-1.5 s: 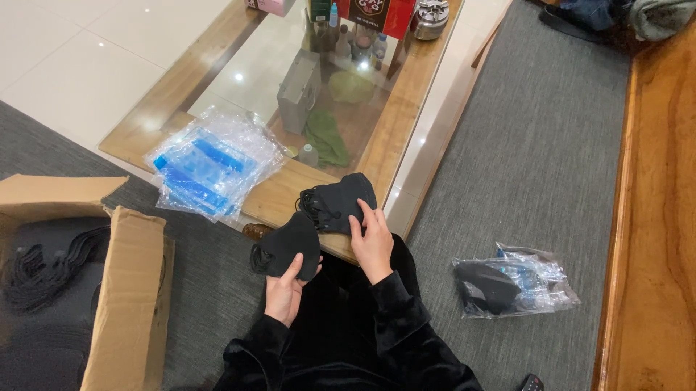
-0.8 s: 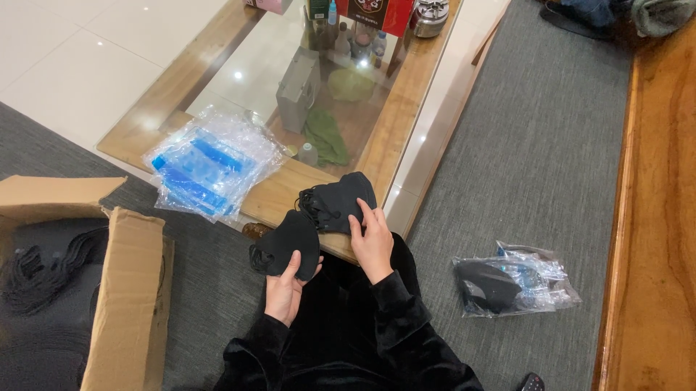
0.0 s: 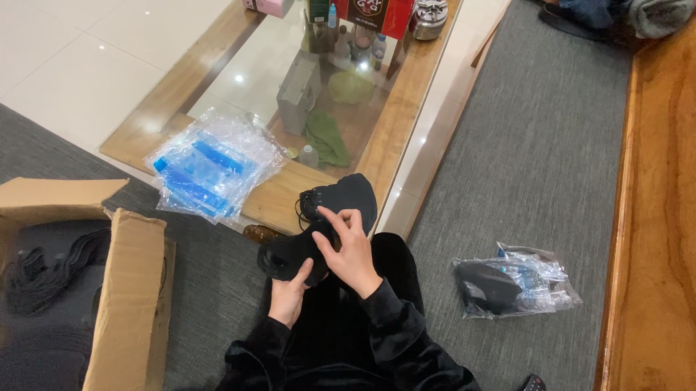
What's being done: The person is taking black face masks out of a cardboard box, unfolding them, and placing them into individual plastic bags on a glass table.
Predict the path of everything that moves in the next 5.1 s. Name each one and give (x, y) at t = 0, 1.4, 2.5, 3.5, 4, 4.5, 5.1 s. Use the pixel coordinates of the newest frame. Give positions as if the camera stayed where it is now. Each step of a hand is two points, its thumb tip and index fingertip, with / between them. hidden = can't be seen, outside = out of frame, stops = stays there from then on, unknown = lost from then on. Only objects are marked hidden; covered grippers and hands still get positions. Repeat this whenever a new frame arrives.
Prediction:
black face mask: (301, 248) (341, 207) (340, 203) (345, 201) (345, 201) (345, 201) hidden
black face mask: hidden hidden hidden (297, 249) (297, 249) (292, 245) (327, 207)
left hand: (309, 264)/(306, 248) (294, 258)/(295, 244) (295, 258)/(294, 242) (309, 264)/(307, 250) (309, 264)/(309, 252) (299, 260)/(296, 245) (291, 257)/(293, 243)
right hand: (317, 237)/(320, 209) (356, 219)/(364, 207) (354, 218)/(365, 196) (315, 242)/(312, 219) (319, 243)/(316, 224) (313, 256)/(315, 243) (344, 221)/(346, 213)

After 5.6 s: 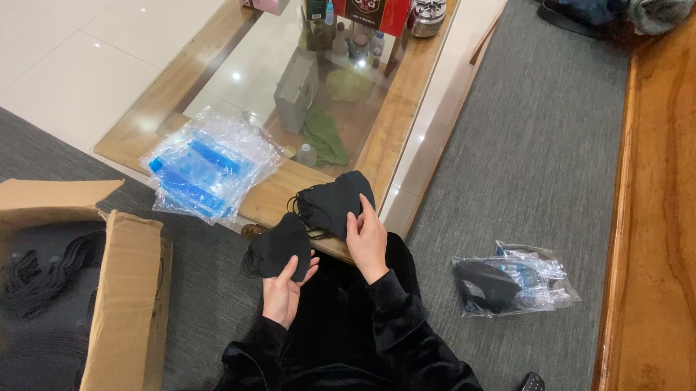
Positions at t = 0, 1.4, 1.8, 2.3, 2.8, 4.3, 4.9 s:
black face mask: hidden hidden (292, 249) (288, 247) (309, 223) (337, 203) (341, 200)
left hand: (294, 259)/(296, 244) (296, 257)/(301, 245) (308, 264)/(308, 249) (299, 260)/(299, 247) (296, 258)/(302, 247) (289, 260)/(292, 246) (297, 262)/(295, 246)
right hand: (351, 217)/(361, 198) (349, 216)/(354, 198) (310, 241)/(309, 214) (307, 255)/(308, 244) (330, 233)/(331, 223) (352, 219)/(356, 200) (337, 231)/(336, 219)

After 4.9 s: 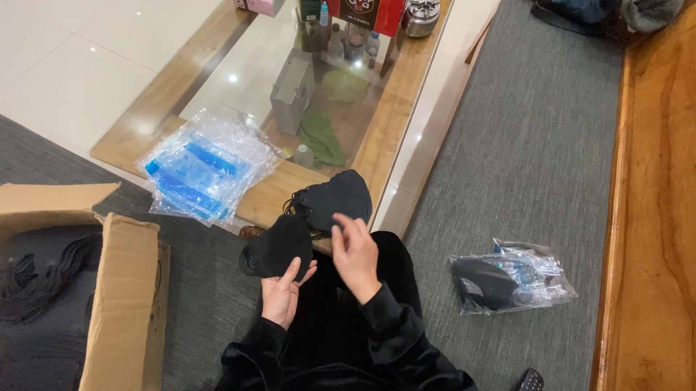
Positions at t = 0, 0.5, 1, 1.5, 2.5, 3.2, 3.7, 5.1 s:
black face mask: (283, 245) (280, 246) (302, 228) (335, 205) (336, 203) (335, 204) (340, 202) hidden
black face mask: hidden hidden hidden hidden hidden (284, 245) (287, 243) (333, 203)
right hand: (336, 231)/(335, 218) (306, 260)/(307, 251) (328, 233)/(329, 223) (353, 214)/(358, 204) (350, 218)/(355, 201) (350, 218)/(355, 201) (316, 254)/(315, 240) (349, 211)/(351, 216)

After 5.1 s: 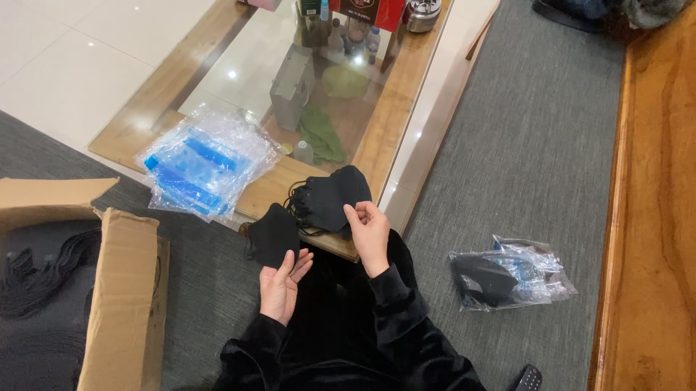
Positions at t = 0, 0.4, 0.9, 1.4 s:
right hand: (348, 209)/(350, 213) (351, 214)/(359, 204) (350, 214)/(368, 188) (350, 213)/(355, 197)

